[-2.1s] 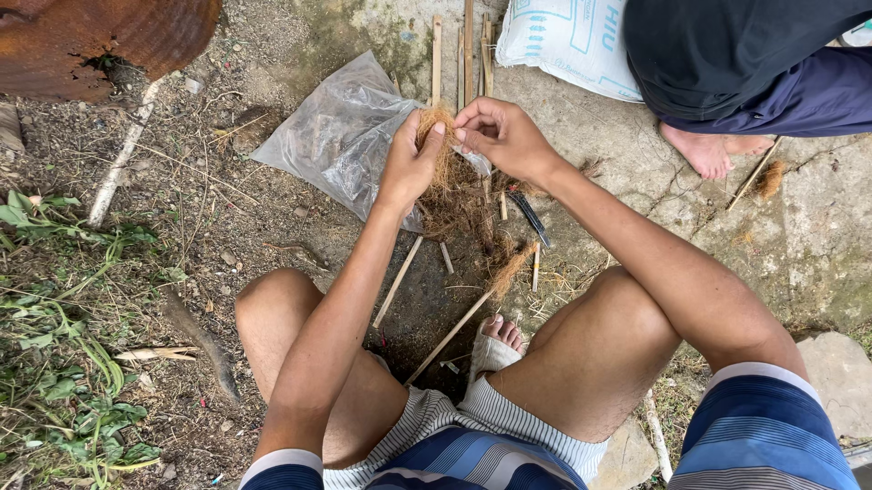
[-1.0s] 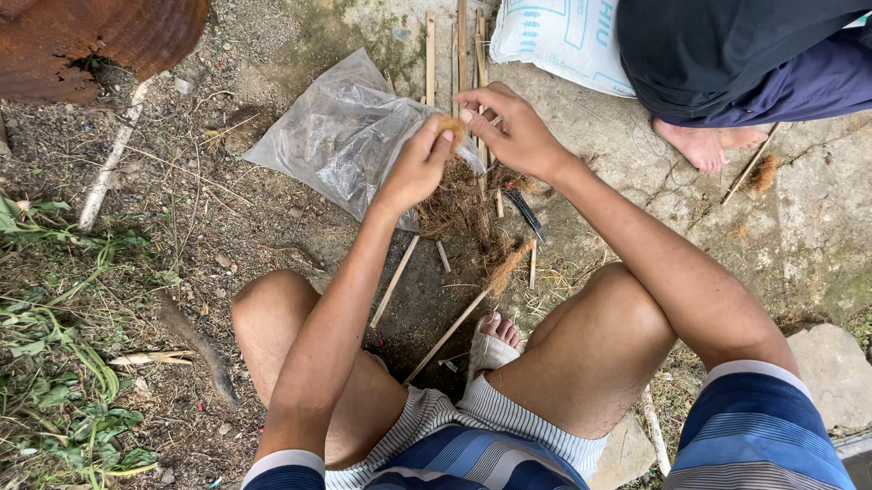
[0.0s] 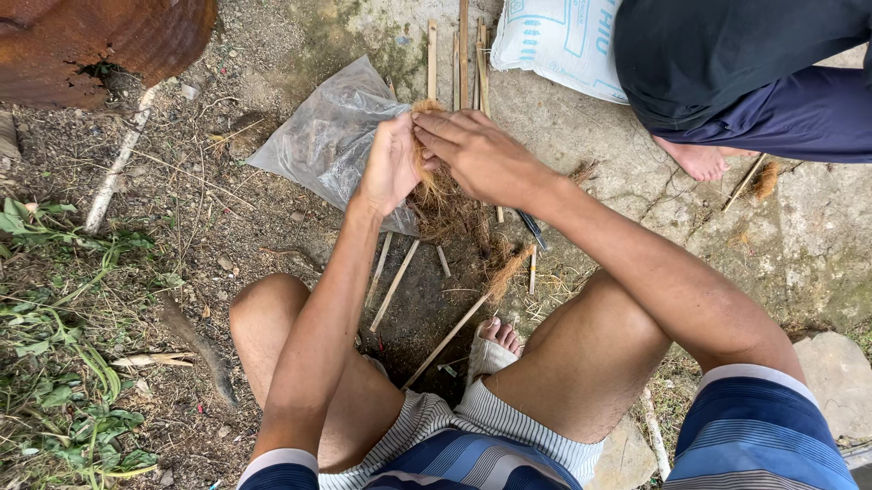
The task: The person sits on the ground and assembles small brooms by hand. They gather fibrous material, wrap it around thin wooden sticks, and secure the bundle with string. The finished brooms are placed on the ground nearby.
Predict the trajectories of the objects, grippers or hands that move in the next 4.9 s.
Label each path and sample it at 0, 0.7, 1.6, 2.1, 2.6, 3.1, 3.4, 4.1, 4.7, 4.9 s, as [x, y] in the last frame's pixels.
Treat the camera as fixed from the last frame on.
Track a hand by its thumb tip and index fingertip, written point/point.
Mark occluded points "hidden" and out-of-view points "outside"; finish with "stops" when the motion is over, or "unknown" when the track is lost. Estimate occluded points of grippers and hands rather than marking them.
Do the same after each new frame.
tuft of brown coconut fiber: [426, 143] [434, 135] [471, 194] [451, 149] [450, 151] [444, 138] [445, 155] [449, 143] [446, 176] [448, 172]
left hand: [412, 122]/[439, 114] [427, 116]/[438, 130] [474, 179]/[485, 185] [451, 137]/[456, 149] [460, 154]/[464, 145] [449, 135]/[452, 136] [438, 127]/[458, 142] [443, 137]/[449, 134] [446, 136]/[462, 151] [453, 140]/[463, 166]
right hand: [461, 146]/[420, 135] [445, 125]/[444, 118] [455, 163]/[434, 171] [447, 130]/[445, 124] [456, 145]/[456, 141] [447, 136]/[450, 126] [450, 140]/[458, 143] [455, 128]/[450, 125] [445, 152]/[452, 151] [454, 161]/[453, 150]

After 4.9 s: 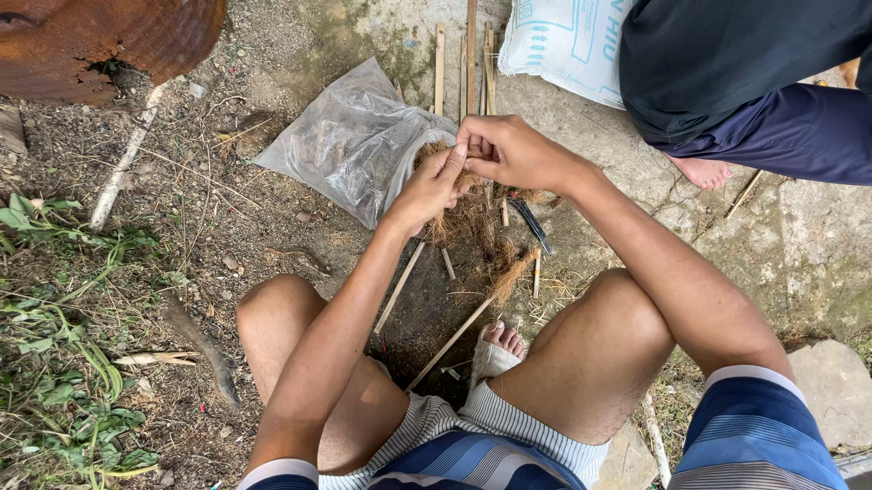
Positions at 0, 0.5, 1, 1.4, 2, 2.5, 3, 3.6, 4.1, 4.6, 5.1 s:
tuft of brown coconut fiber: [459, 180] [447, 160] [433, 159] [411, 132] [462, 151] [460, 155] [454, 155] [468, 158] [473, 149] [488, 172] [548, 262]
left hand: [465, 148]/[473, 173] [441, 130]/[458, 141] [423, 125]/[437, 127] [406, 112]/[418, 112] [477, 162]/[462, 123] [455, 136]/[465, 159] [445, 134]/[462, 149] [463, 145]/[469, 147] [471, 161]/[482, 168] [480, 179]/[493, 187] [500, 248]/[508, 231]
right hand: [466, 169]/[465, 157] [457, 157]/[462, 156] [448, 169]/[432, 155] [439, 183]/[433, 180] [468, 141]/[475, 142] [462, 145]/[468, 144] [455, 141]/[459, 140] [464, 143]/[470, 145] [462, 159]/[470, 149] [473, 168]/[478, 155] [551, 250]/[551, 248]

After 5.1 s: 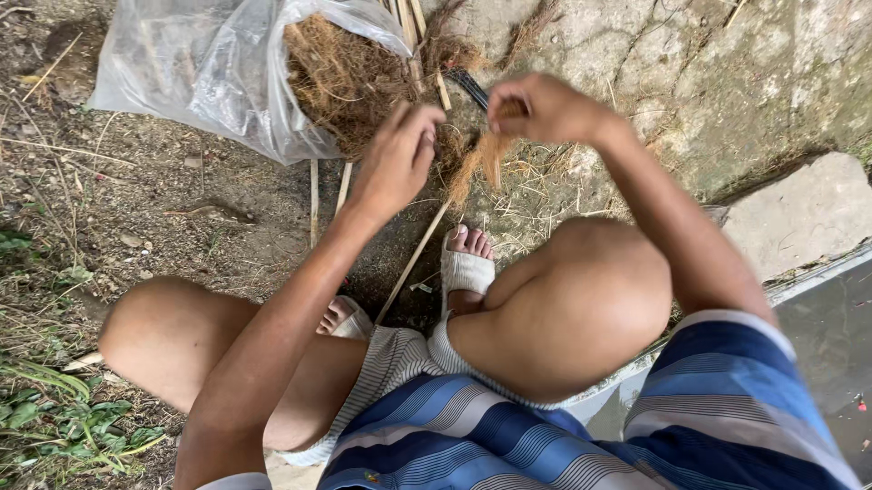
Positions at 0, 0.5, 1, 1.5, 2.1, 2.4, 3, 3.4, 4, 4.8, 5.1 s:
tuft of brown coconut fiber: [493, 147] [489, 212] [483, 194] [476, 164] [467, 163] [465, 164] [435, 146] hidden hidden hidden hidden
long stick with coconut fiber head: [433, 226] [452, 197] [457, 192] [455, 193] [451, 189] [449, 190] [422, 173] [324, 101] [215, 145] [185, 155] [203, 157]
short stick wound with string: [494, 152] [494, 152] [494, 152] [494, 152] [494, 152] [490, 141] [504, 105] outside outside outside outside
left hand: [429, 143]/[436, 116] [485, 167]/[480, 133] [474, 158]/[475, 134] [466, 174]/[468, 143] [470, 173]/[460, 150] [467, 165]/[457, 148] [438, 151]/[435, 121] [318, 59]/[339, 61] [97, 32]/[210, 32] [255, 95]/[221, 26] [251, 80]/[253, 32]
right hand: [495, 130]/[495, 127] [496, 191]/[493, 188] [487, 175]/[488, 167] [480, 163]/[481, 154] [479, 158]/[479, 160] [488, 145]/[506, 140] [496, 118]/[490, 110] outside/[406, 9] outside outside outside

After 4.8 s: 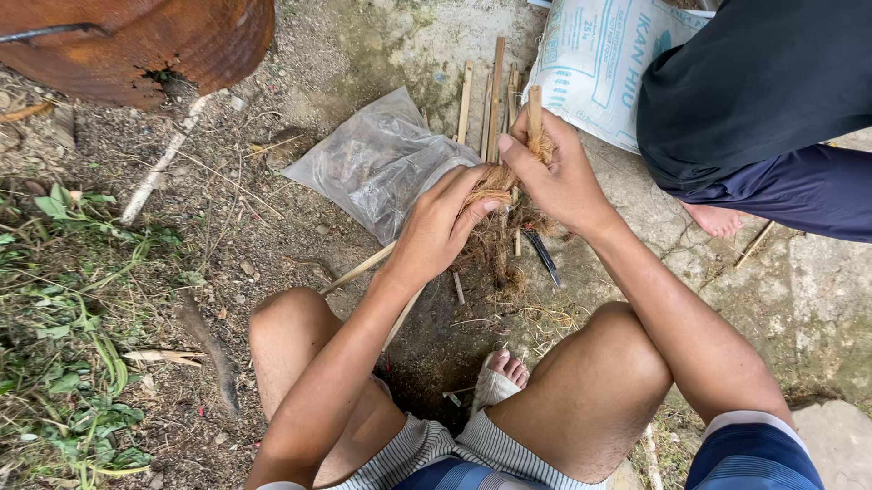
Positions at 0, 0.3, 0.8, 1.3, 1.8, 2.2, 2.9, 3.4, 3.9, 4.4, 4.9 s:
long stick with coconut fiber head: [443, 215] [446, 220] [440, 230] [429, 235] [448, 239] [443, 226] [440, 230] [449, 228] [450, 198] [467, 212] [461, 277]
short stick wound with string: [535, 125] [543, 135] [531, 149] [526, 158] [562, 311] [554, 365] [543, 371] [540, 366] [534, 354] [553, 294] [524, 192]
left hand: [493, 199]/[488, 167] [492, 192]/[494, 173] [484, 190]/[487, 193] [483, 201]/[484, 196] [499, 302]/[512, 260] [507, 330]/[522, 285] [506, 327]/[518, 316] [511, 319]/[504, 292] [481, 313]/[477, 294] [505, 289]/[503, 252] [473, 231]/[486, 241]
right hand: [500, 142]/[518, 150] [513, 152]/[526, 158] [507, 178]/[525, 172] [495, 213]/[523, 183] [521, 307]/[545, 290] [558, 336]/[559, 341] [544, 334]/[551, 350] [532, 324]/[545, 345] [518, 323]/[528, 337] [516, 281]/[530, 284] [490, 232]/[500, 201]

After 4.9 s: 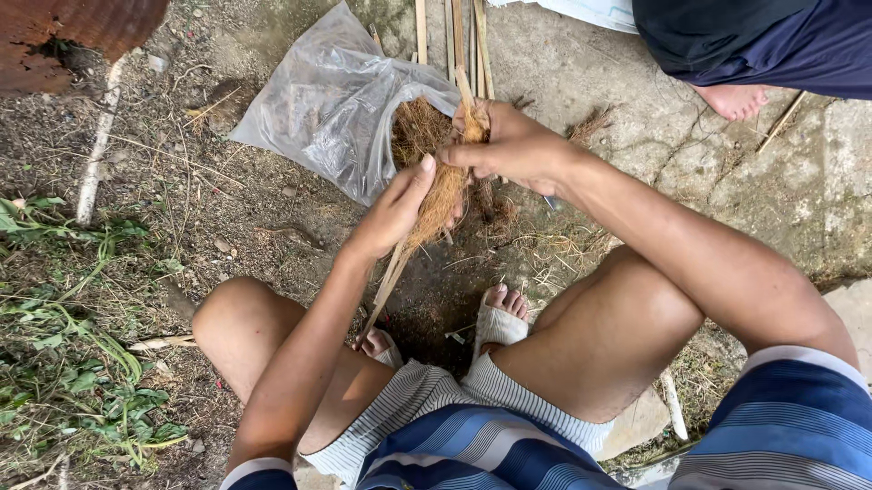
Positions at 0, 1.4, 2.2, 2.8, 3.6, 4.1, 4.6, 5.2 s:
long stick with coconut fiber head: [425, 218] [414, 182] [449, 287] [309, 159] [379, 263] [341, 199] [359, 252] [355, 261]
short stick wound with string: [467, 103] [479, 78] [498, 93] [489, 188] [496, 177] [485, 201] [472, 231] [454, 271]
left hand: [429, 161]/[452, 169] [438, 141]/[431, 122] [526, 298]/[527, 266] [392, 96]/[384, 85] [476, 269]/[487, 262] [428, 155]/[421, 144] [484, 238]/[489, 239] [482, 241]/[473, 274]
right hand: [442, 161]/[455, 118] [467, 45]/[460, 77] [474, 92]/[508, 125] [491, 162]/[487, 176] [501, 169]/[488, 173] [481, 164]/[479, 173] [453, 195]/[449, 192] [437, 231]/[415, 236]

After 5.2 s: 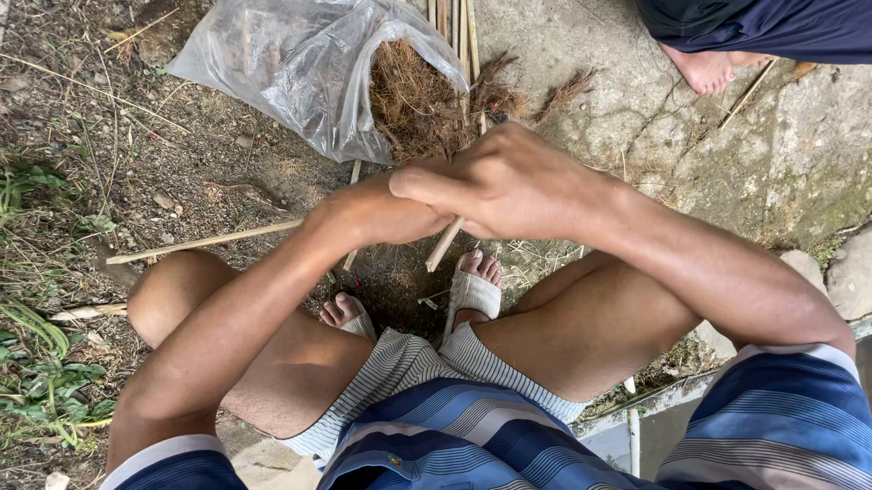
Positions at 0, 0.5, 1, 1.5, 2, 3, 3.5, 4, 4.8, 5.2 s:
long stick with coconut fiber head: [334, 218] [368, 205] [356, 116] [330, 151] [326, 207] [394, 118] [390, 112] [366, 92] [343, 165] [350, 173]
short stick wound with string: [452, 231] [463, 120] [487, 54] [419, 116] [448, 136] outside outside [415, 26] [454, 107] [471, 122]
left hand: [478, 200]/[465, 236] [479, 206]/[467, 187] [431, 73]/[422, 84] [427, 105]/[428, 119] [471, 191]/[441, 203] outside/[407, 62] [418, 21]/[419, 54] [412, 19]/outside [461, 152]/[443, 155] [484, 180]/[457, 185]
right hand: [434, 186]/[411, 191] [440, 143]/[429, 152] [461, 72]/[459, 72] [419, 97]/[428, 82] [435, 118]/[418, 113] outside outside outside [416, 114]/[448, 104] [449, 143]/[472, 122]

